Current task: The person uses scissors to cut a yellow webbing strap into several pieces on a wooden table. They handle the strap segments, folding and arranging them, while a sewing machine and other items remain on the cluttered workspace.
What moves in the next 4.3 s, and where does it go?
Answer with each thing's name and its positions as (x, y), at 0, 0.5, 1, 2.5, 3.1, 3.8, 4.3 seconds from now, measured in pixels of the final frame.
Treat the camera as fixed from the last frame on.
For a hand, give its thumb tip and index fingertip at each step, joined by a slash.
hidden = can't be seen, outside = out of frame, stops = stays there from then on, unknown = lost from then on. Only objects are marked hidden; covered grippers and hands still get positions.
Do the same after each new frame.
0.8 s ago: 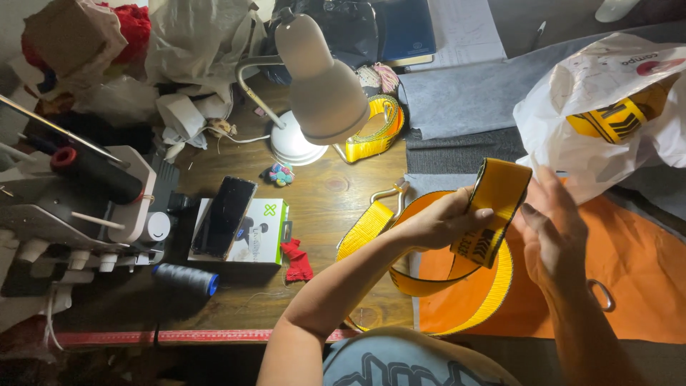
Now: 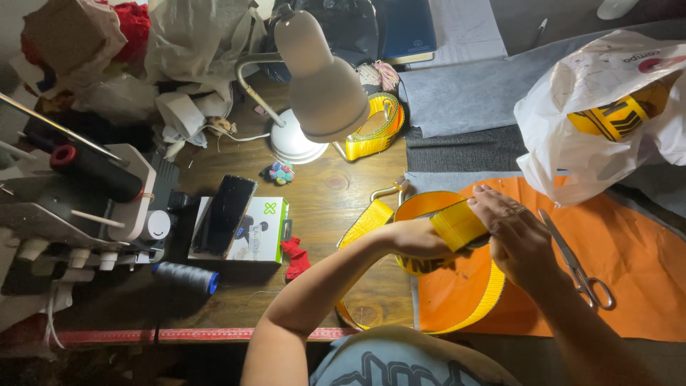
long yellow webbing strap with metal hooks: (456, 231) (452, 244) (455, 238) (419, 247) (444, 243) (432, 196) (439, 200)
left hand: (469, 242)/(453, 240) (420, 215)/(410, 205) (432, 269)/(405, 231) (452, 282)/(455, 272) (453, 297)/(455, 288) (442, 185)/(426, 185) (428, 197)/(409, 151)
right hand: (500, 215)/(470, 202) (494, 260)/(469, 230) (483, 255)/(470, 244) (469, 257)/(480, 245) (459, 187)/(448, 182) (451, 240)/(441, 217) (454, 218)/(460, 191)

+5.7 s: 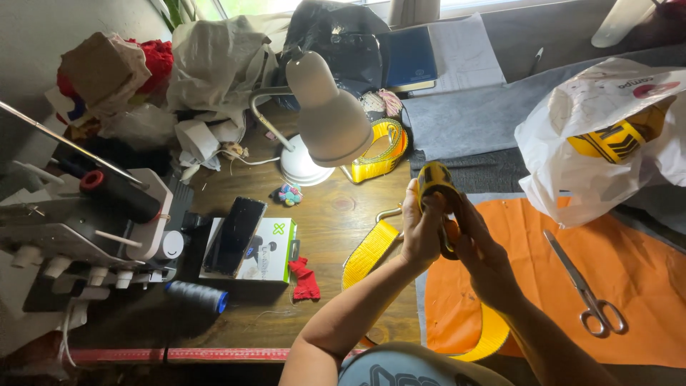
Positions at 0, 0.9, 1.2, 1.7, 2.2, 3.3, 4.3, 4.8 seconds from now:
long yellow webbing strap with metal hooks: (439, 204) (468, 201) (448, 183) (441, 193) (493, 205) (455, 242) (431, 158) (450, 126)
left hand: (429, 193)/(435, 190) (424, 175)/(446, 198) (409, 175)/(444, 195) (449, 163)/(444, 166) (449, 204)/(471, 196) (454, 226)/(449, 211) (434, 167)/(409, 118) (398, 118)/(391, 95)
right hand: (460, 234)/(460, 197) (510, 187)/(500, 159) (461, 202)/(477, 173) (452, 202)/(451, 181) (555, 195)/(539, 179) (462, 227)/(450, 210) (431, 164)/(429, 130) (488, 127)/(485, 69)

